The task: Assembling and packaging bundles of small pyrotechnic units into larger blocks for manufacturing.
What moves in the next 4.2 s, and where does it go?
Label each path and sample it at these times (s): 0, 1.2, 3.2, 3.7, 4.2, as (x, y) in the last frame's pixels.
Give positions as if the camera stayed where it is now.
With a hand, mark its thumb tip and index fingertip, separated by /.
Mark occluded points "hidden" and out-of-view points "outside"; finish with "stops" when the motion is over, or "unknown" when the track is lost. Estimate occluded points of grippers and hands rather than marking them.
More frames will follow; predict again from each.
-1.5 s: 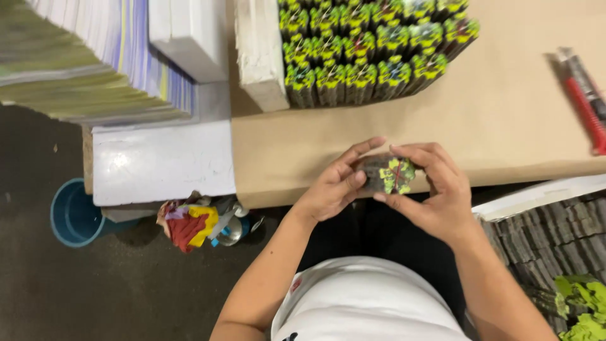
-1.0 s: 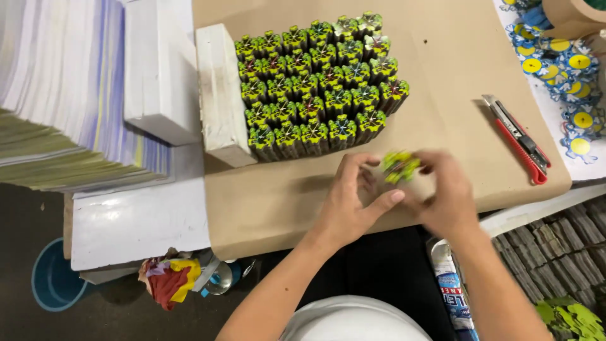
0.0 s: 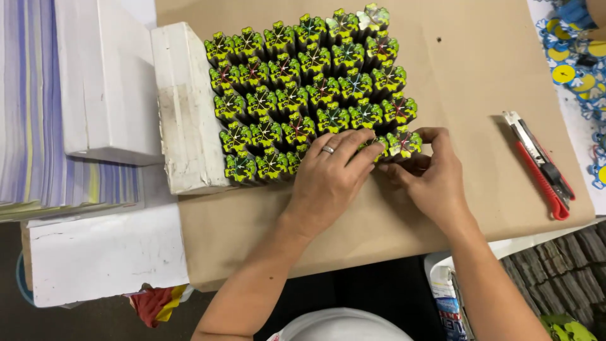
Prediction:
stack of green-yellow printed cutouts: hidden hidden hidden outside (476, 298)
left hand: (370, 166)/(377, 145) (328, 183)/(334, 167) unknown
right hand: (389, 164)/(417, 138) (367, 181)/(386, 129) (564, 292)/(573, 287) outside (480, 319)/(490, 285)

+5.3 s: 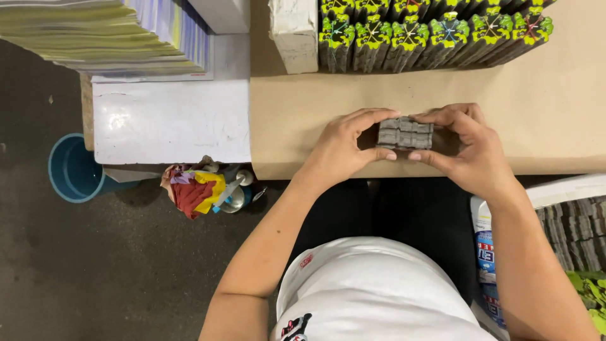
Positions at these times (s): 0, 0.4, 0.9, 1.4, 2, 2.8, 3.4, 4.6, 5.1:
left hand: (394, 157)/(395, 112) (397, 154)/(399, 114) (391, 159)/(394, 114) (392, 157)/(396, 119) (393, 152)/(399, 116) (389, 160)/(396, 115) (407, 161)/(408, 114) (387, 161)/(395, 119) (393, 164)/(403, 123)
right hand: (413, 156)/(422, 118) (408, 157)/(420, 119) (410, 158)/(423, 118) (408, 157)/(420, 121) (406, 154)/(418, 121) (405, 156)/(415, 122) (418, 128)/(421, 117) (403, 162)/(414, 126) (403, 160)/(412, 129)

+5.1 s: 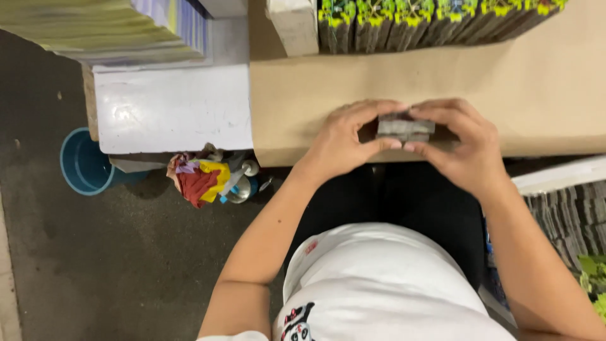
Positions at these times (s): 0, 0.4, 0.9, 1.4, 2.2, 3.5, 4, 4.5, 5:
left hand: (396, 153)/(405, 110) (398, 148)/(394, 125) (393, 154)/(389, 140) (395, 153)/(393, 135) (397, 156)/(395, 107) (390, 142)/(391, 100) (394, 146)/(394, 102) (391, 139)/(387, 100) (394, 145)/(393, 111)
right hand: (406, 149)/(416, 116) (409, 141)/(419, 123) (407, 153)/(417, 138) (409, 150)/(423, 134) (407, 145)/(415, 104) (415, 141)/(422, 104) (407, 147)/(415, 103) (400, 148)/(410, 104) (401, 143)/(411, 111)

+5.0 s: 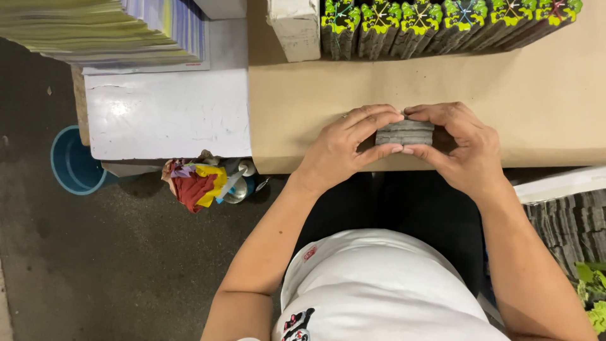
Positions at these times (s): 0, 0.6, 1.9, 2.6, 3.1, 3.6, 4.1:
stack of green-yellow printed cutouts: (404, 133) (403, 133) (511, 153) outside outside outside outside
left hand: (399, 152)/(398, 117) (394, 145)/(399, 113) (525, 183)/(553, 104) outside outside outside outside
right hand: (406, 149)/(417, 117) (402, 170)/(423, 110) (487, 167)/(517, 121) outside outside outside outside

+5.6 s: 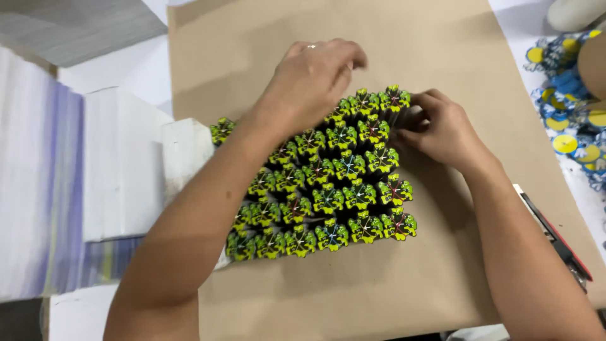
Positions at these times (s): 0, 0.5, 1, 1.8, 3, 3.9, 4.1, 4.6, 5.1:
stack of green-yellow printed cutouts: (395, 100) (365, 91) (365, 91) hidden hidden hidden hidden hidden hidden
stack of green-yellow printed cutouts: hidden hidden outside outside (306, 299) (297, 305) (302, 304) (310, 313) (315, 316)
right hand: (403, 133)/(409, 106) (515, 269)/(529, 246) outside outside (318, 318)/(324, 276) (316, 330)/(317, 296) (312, 327)/(312, 282) (313, 328)/(311, 294) (311, 330)/(313, 296)

